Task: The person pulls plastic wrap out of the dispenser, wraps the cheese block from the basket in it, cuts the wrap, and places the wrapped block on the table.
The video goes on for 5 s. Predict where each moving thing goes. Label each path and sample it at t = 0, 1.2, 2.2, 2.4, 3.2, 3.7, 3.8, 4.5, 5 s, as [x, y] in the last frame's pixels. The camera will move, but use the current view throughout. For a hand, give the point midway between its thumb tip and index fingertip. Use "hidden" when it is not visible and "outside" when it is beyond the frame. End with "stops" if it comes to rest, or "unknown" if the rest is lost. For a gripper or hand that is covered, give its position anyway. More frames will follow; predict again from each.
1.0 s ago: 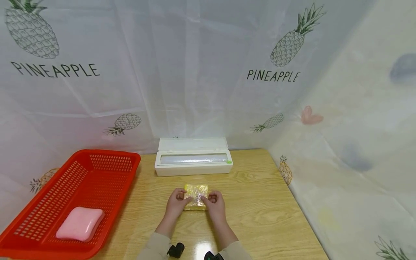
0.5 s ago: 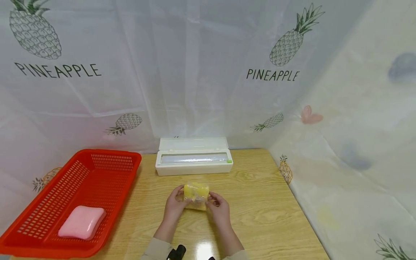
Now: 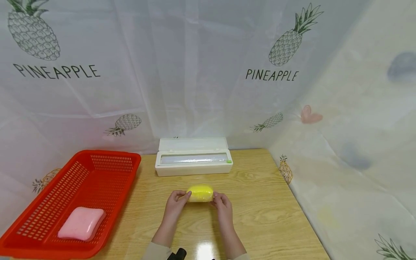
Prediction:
yellow cheese block wrapped in film: [200, 194] [203, 199] [241, 185] [249, 182] [261, 177] [260, 172] stops
left hand: [189, 196] [196, 205] [235, 191] [241, 193] [223, 186] [197, 173] [190, 171] [168, 163] [168, 163]
right hand: [214, 197] [211, 205] [247, 192] [257, 188] [269, 178] [243, 165] [238, 163] [219, 161] [219, 161]

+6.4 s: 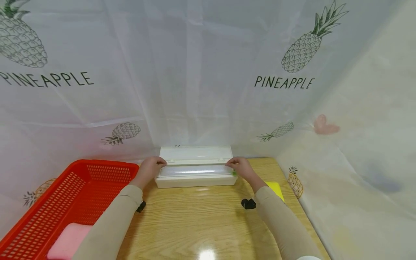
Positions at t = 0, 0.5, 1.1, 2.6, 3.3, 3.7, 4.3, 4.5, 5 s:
sheet of clear plastic wrap: [196, 168] [196, 165] [195, 158] [196, 140] [198, 149] [197, 167] [198, 196] [195, 205] [194, 225]
left hand: [165, 167] [164, 161] [159, 145] [150, 107] [141, 127] [136, 167] [133, 224] [130, 235] outside
right hand: [227, 166] [230, 158] [234, 141] [245, 105] [254, 129] [263, 157] [268, 199] [268, 216] [257, 248]

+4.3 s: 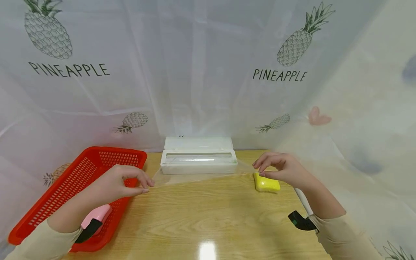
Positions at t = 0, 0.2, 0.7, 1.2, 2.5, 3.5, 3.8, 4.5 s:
sheet of clear plastic wrap: [202, 172] [199, 180] [198, 201] [198, 204] stops
left hand: [146, 193] [144, 202] [151, 246] [156, 257] [155, 246] [106, 202] [103, 210] [92, 206]
right hand: [263, 176] [263, 190] [253, 222] [244, 233] [238, 230] [181, 221] [174, 226] [179, 204]

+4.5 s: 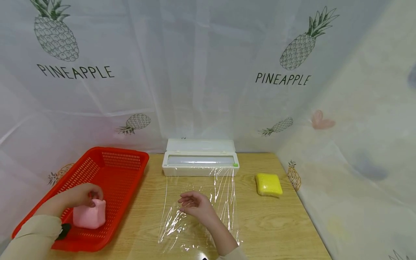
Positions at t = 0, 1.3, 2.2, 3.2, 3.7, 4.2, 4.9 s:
pink cheese block: [90, 214] [188, 191] [201, 203] stops
left hand: [94, 206] [180, 182] [191, 211] [191, 215] [185, 217] [166, 220] [164, 237]
right hand: [179, 206] [197, 214] [210, 212] [209, 215] [214, 215] [233, 219] [236, 240]

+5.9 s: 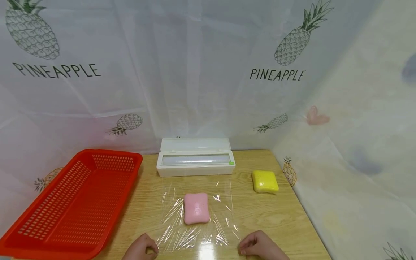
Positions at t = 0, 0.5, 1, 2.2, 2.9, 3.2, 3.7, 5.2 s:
sheet of clear plastic wrap: [197, 209] [197, 205] [197, 203] [196, 201] stops
left hand: outside [153, 253] [158, 250] [155, 231] [157, 222] [157, 221] [157, 220] [160, 218]
right hand: [242, 255] [244, 240] [243, 236] [240, 219] [238, 221] [231, 237] [237, 238] [234, 211]

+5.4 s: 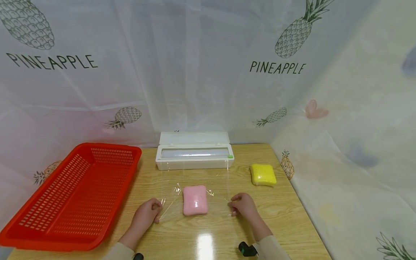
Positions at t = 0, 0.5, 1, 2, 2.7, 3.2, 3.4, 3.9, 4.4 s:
left hand: [160, 212] [159, 210] [159, 211] [163, 217] [158, 220] [179, 219] [187, 221] [192, 217] [193, 214]
right hand: [231, 206] [231, 209] [233, 205] [234, 211] [237, 215] [214, 211] [204, 215] [199, 215] [198, 208]

